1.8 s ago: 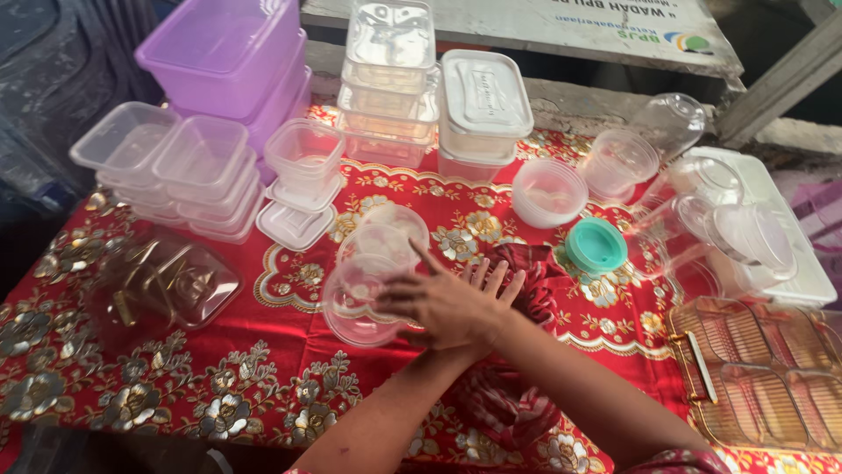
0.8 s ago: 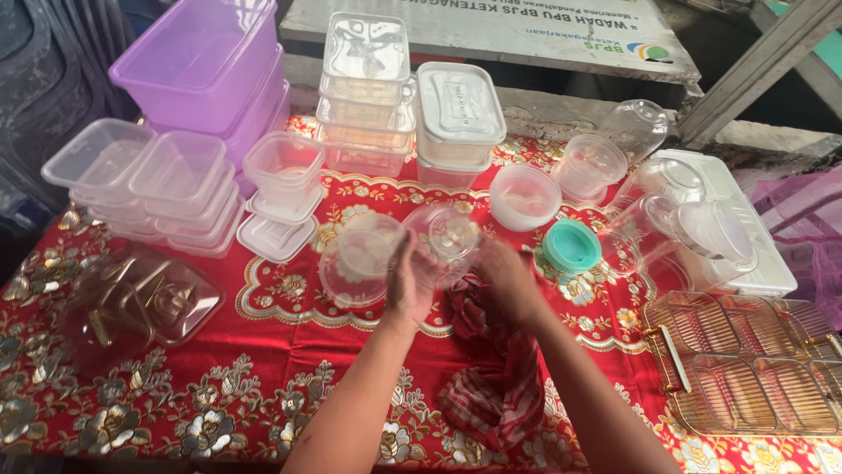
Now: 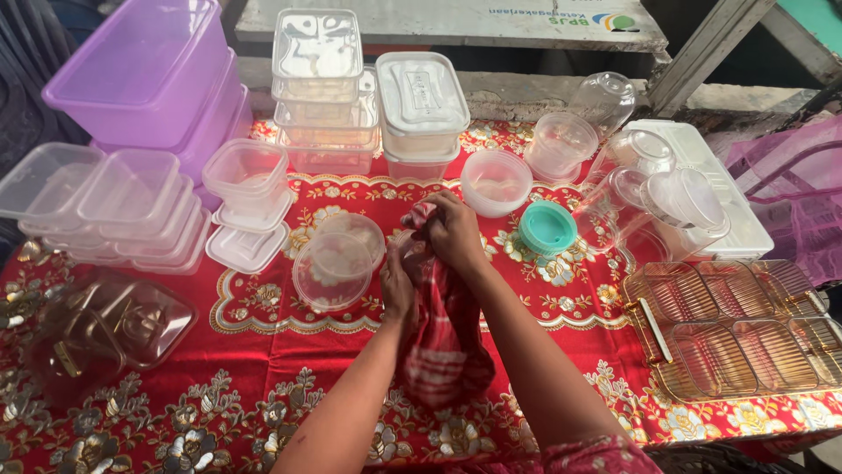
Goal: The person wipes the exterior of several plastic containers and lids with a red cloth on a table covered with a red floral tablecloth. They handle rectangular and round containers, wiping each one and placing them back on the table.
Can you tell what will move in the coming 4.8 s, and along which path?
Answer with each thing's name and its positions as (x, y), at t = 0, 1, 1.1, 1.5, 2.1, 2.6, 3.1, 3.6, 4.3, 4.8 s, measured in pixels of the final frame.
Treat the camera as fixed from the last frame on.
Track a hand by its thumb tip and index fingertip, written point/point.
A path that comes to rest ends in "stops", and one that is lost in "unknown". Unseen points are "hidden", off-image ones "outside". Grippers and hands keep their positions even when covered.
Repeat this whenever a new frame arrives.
red checkered cloth: (441, 316) (476, 328) (459, 331) (433, 341) (455, 348) (483, 359) (468, 386) (472, 372) (468, 333) (468, 333)
clear round plastic container: (413, 257) (443, 253) (446, 253) (448, 249) (435, 260) (454, 266) (433, 267) (400, 251) (511, 146) (495, 175)
left hand: (391, 250)/(401, 240) (402, 236)/(409, 220) (459, 268)/(433, 224) (444, 260)/(445, 228) (431, 249)/(432, 230) (459, 278)/(455, 240) (397, 243)/(430, 237) (387, 237)/(395, 217) (385, 295)/(333, 228) (357, 271)/(302, 222)
right hand: (430, 217)/(416, 204) (473, 246)/(480, 231) (464, 256)/(472, 233) (449, 285)/(444, 250) (433, 281)/(434, 256) (465, 266)/(449, 261) (431, 316)/(417, 292) (437, 308)/(424, 282) (501, 198)/(489, 181) (471, 233)/(476, 202)

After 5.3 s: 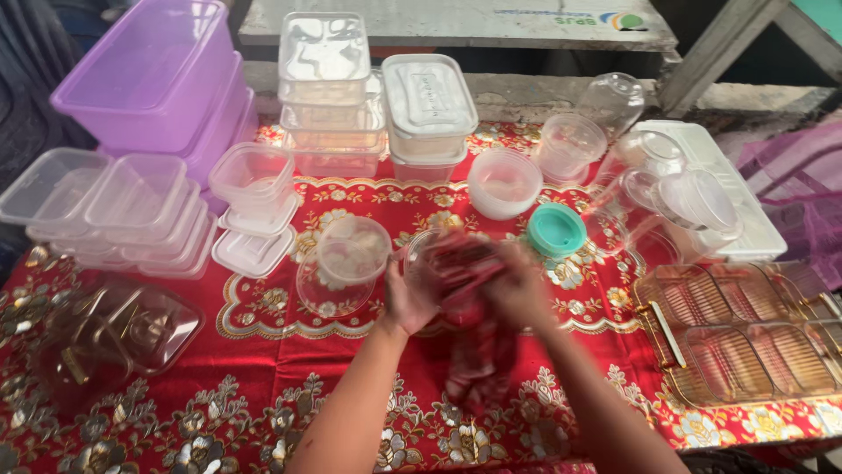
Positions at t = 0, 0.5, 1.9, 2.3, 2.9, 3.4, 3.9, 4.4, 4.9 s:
red checkered cloth: (476, 309) (437, 340) (513, 356) (502, 363) (542, 369) (519, 378) (447, 327) (530, 288) (494, 370)
clear round plastic lid: (434, 265) (432, 266) (439, 281) (447, 277) (474, 268) (466, 267) (415, 223) (441, 221) (441, 221)
clear round plastic lid: (331, 283) (331, 283) (331, 283) (331, 283) (331, 283) (331, 283) (312, 270) (454, 285) (452, 279)
left hand: (391, 252)/(438, 239) (396, 242)/(429, 230) (460, 317)/(416, 235) (451, 312)/(421, 237) (460, 303)/(442, 263) (425, 281)/(428, 258) (365, 264)/(312, 224) (471, 319)/(431, 242) (456, 308)/(426, 235)
right hand: (483, 279)/(477, 244) (412, 294)/(410, 266) (470, 294)/(452, 281) (459, 300)/(441, 291) (498, 288)/(482, 286) (474, 305)/(457, 282) (413, 249)/(397, 230) (552, 224)/(543, 203) (455, 294)/(445, 285)

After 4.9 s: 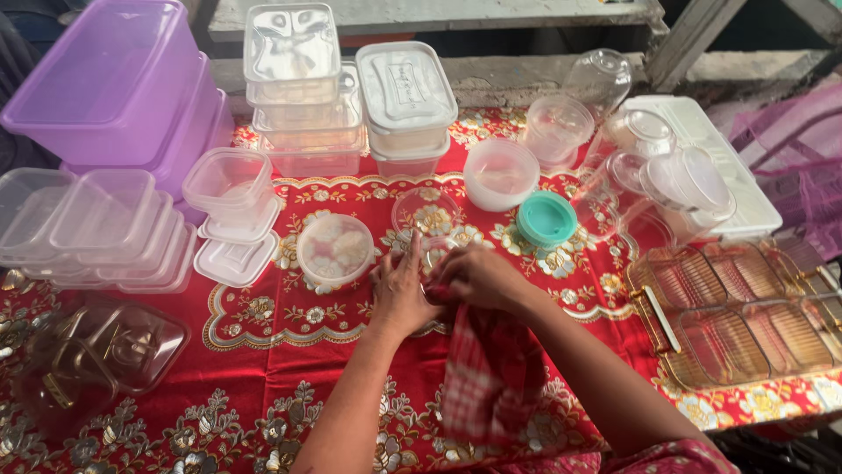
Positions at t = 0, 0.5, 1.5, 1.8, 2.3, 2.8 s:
red checkered cloth: (487, 362) (498, 361) (464, 348) (491, 371) (498, 376) (502, 371)
left hand: (447, 300)/(412, 228) (451, 301)/(406, 228) (437, 303)/(425, 257) (452, 307)/(435, 247) (452, 309)/(407, 227) (457, 314)/(410, 229)
right hand: (444, 286)/(434, 278) (465, 279)/(452, 275) (450, 282)/(435, 250) (459, 306)/(443, 293) (449, 308)/(432, 302) (445, 301)/(428, 296)

